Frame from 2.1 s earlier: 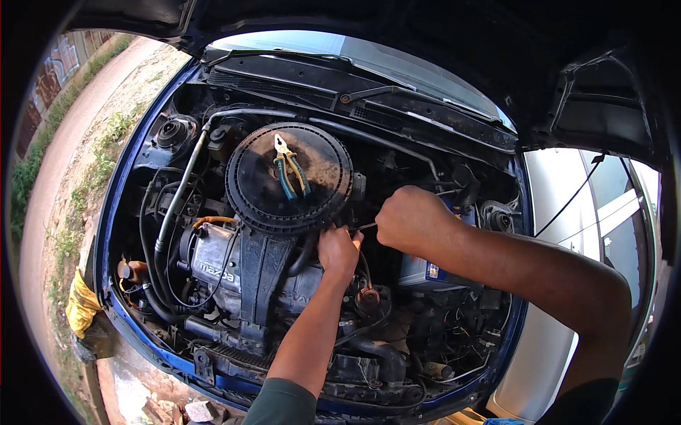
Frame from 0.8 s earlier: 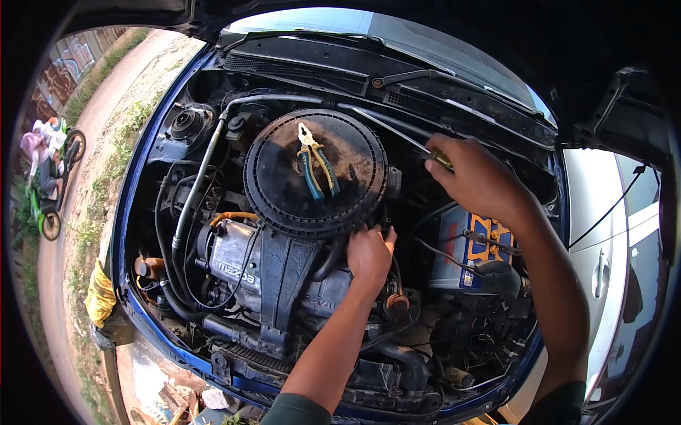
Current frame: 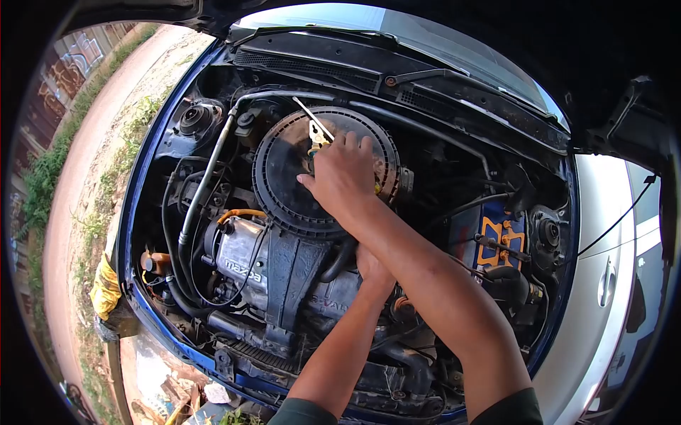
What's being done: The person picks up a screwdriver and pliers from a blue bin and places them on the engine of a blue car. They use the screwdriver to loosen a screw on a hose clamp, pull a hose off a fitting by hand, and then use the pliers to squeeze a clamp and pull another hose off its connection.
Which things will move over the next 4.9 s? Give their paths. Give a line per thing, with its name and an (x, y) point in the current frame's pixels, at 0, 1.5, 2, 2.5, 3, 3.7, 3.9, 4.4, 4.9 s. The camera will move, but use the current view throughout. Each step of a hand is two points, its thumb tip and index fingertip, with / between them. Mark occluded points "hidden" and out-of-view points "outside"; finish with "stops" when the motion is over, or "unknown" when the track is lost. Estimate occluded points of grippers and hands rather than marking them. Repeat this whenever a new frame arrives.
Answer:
screwdriver with yellow and black handle: (331, 137) (316, 157) (316, 157) (316, 157) hidden hidden hidden hidden hidden
pliers with teal and yellow handles: (321, 149) (436, 217) (448, 226) (482, 235) (491, 212) (440, 199) (432, 198) (428, 210) (440, 217)
right hand: (303, 176)/(325, 162) (446, 225)/(443, 202) (455, 241)/(460, 227) (493, 239)/(492, 227) (504, 234)/(508, 212) (479, 176)/(461, 169) (454, 177)/(446, 159) (438, 203)/(420, 175) (444, 212)/(427, 188)

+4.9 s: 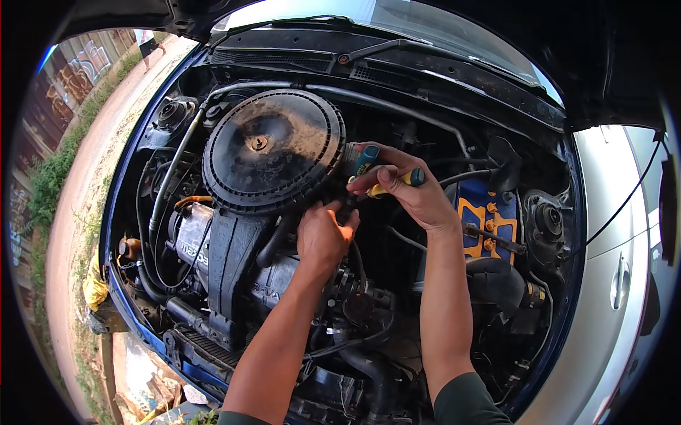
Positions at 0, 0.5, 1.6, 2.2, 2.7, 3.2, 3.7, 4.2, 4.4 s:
pliers with teal and yellow handles: (369, 180) (372, 180) (383, 199) (389, 190) (381, 188) (378, 190) (391, 182) (391, 183) (386, 183)
left hand: (357, 215)/(340, 205) (365, 205)/(341, 210) (364, 213)/(342, 211) (364, 211)/(341, 200) (363, 209)/(348, 188) (361, 213)/(346, 190) (356, 213)/(339, 202) stops
right hand: (377, 174)/(357, 151) (390, 167)/(370, 151) (441, 156)/(416, 174) (454, 169)/(420, 192) (431, 176)/(423, 178) (376, 163)/(413, 177) (387, 149)/(425, 163) (422, 160)/(420, 169) (422, 157)/(417, 169)

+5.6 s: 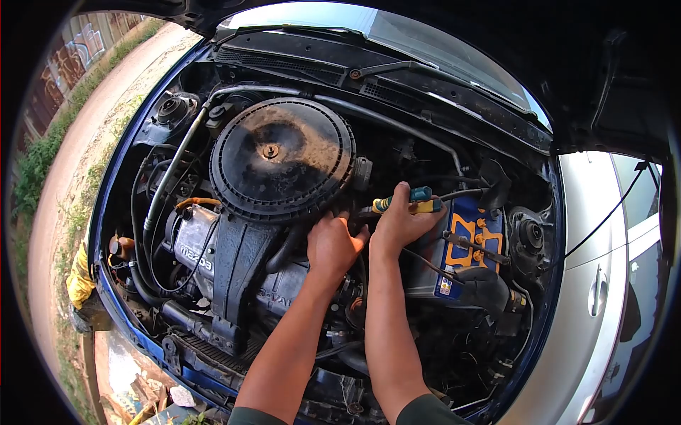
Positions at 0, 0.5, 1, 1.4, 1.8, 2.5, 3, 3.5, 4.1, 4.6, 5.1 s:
screwdriver with yellow and black handle: hidden hidden hidden hidden hidden hidden hidden (195, 153) (207, 147) (185, 148) (265, 163)
pliers with teal and yellow handles: (396, 203) (395, 217) (396, 222) (396, 221) (425, 217) (412, 278) (279, 134) (291, 135) stops
left hand: (364, 229)/(345, 219) (362, 233)/(343, 219) (358, 235)/(343, 217) (360, 236)/(343, 216) (362, 235)/(343, 214) (359, 219)/(346, 224) (343, 282)/(331, 248) (180, 201)/(184, 200) (219, 157)/(216, 157) (192, 163)/(199, 156) (239, 152)/(220, 128)
right hand: (405, 183)/(424, 192) (416, 199)/(427, 206) (422, 212)/(430, 216) (419, 208)/(430, 214) (458, 197)/(472, 210) (380, 240)/(405, 232) (261, 148)/(275, 117) (264, 145)/(295, 114) (263, 145)/(296, 112) (234, 151)/(248, 157) (280, 180)/(283, 158)

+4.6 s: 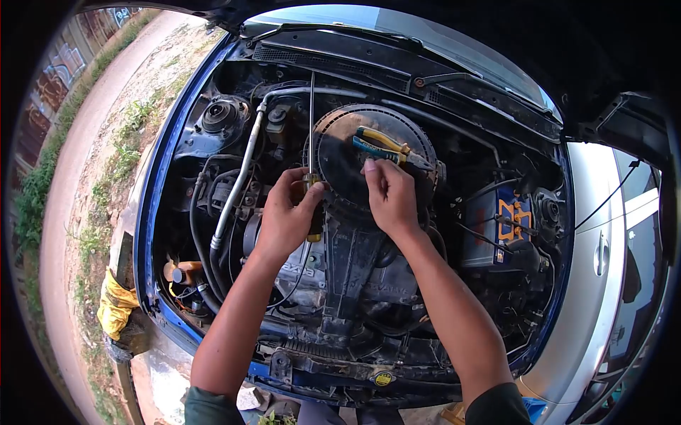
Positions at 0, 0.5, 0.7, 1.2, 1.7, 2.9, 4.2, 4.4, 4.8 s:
screwdriver with yellow and black handle: (312, 170) (391, 179) (395, 167) (393, 166) (379, 184) (258, 266) (280, 189) (367, 149) (364, 156)
left hand: (318, 184)/(313, 173) (356, 167)/(320, 141) (362, 182)/(355, 149) (355, 193)/(354, 159) (274, 341)/(275, 338) (292, 315)/(284, 288) (283, 309)/(274, 284) (285, 311)/(279, 290) (280, 300)/(276, 296)
right hand: (361, 169)/(366, 172) (400, 191)/(399, 172) (409, 182)/(409, 163) (413, 188)/(405, 157) (388, 229)/(379, 197) (284, 307)/(295, 306) (261, 204)/(270, 188) (356, 155)/(364, 143) (360, 165)/(369, 146)

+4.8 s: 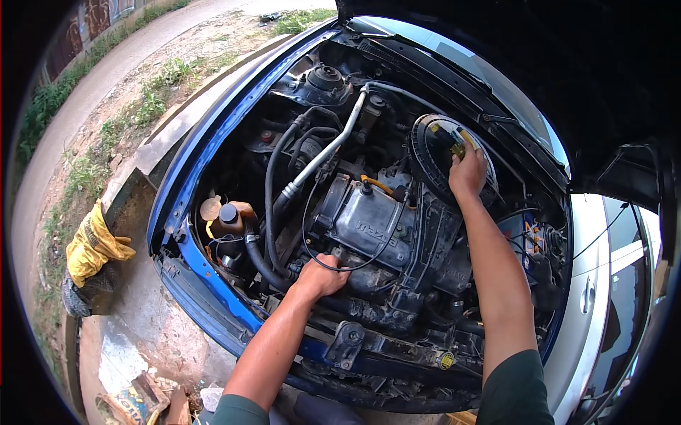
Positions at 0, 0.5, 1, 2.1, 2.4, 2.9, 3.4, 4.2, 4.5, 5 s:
left hand: (346, 271)/(335, 269) (340, 273)/(332, 273) (343, 269)/(340, 263) (368, 263)/(370, 271) (378, 271)/(369, 277) (382, 265)/(372, 262) (386, 272)/(383, 278) (384, 266)/(385, 272) (385, 266)/(383, 266) (384, 268)/(377, 272)
right hand: (458, 157)/(466, 144) (366, 290)/(364, 281) (370, 281)/(376, 276) (380, 300)/(378, 285) (383, 301)/(378, 287) (383, 280)/(382, 279) (385, 285)/(388, 283) (411, 267)/(438, 251) (412, 268)/(441, 254) (383, 289)/(385, 278)

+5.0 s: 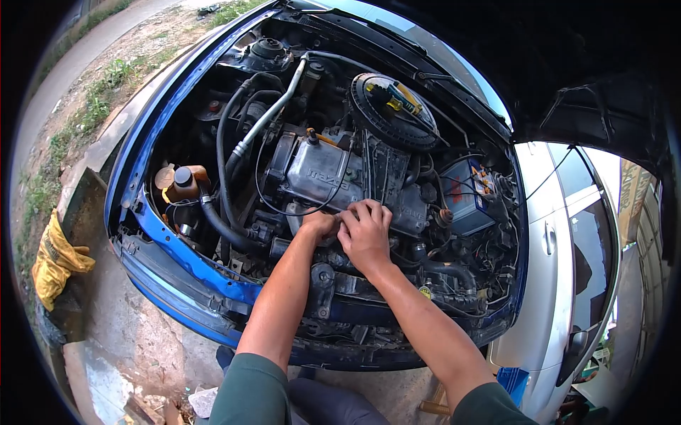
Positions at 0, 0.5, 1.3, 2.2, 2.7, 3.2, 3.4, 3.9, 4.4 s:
left hand: (340, 218)/(333, 224) (322, 218)/(306, 213) (283, 197)/(279, 201) (307, 221)/(305, 221) (307, 213)/(306, 209) (305, 208)/(304, 206) (298, 205)/(299, 205) (302, 199)/(301, 204) (315, 206)/(306, 210)
right hand: (344, 228)/(344, 216) (337, 237)/(334, 238) (310, 222)/(321, 227) (307, 215)/(317, 219) (305, 210)/(315, 212) (304, 210)/(312, 215) (304, 209)/(316, 214) (306, 209)/(314, 213) (319, 212)/(324, 212)

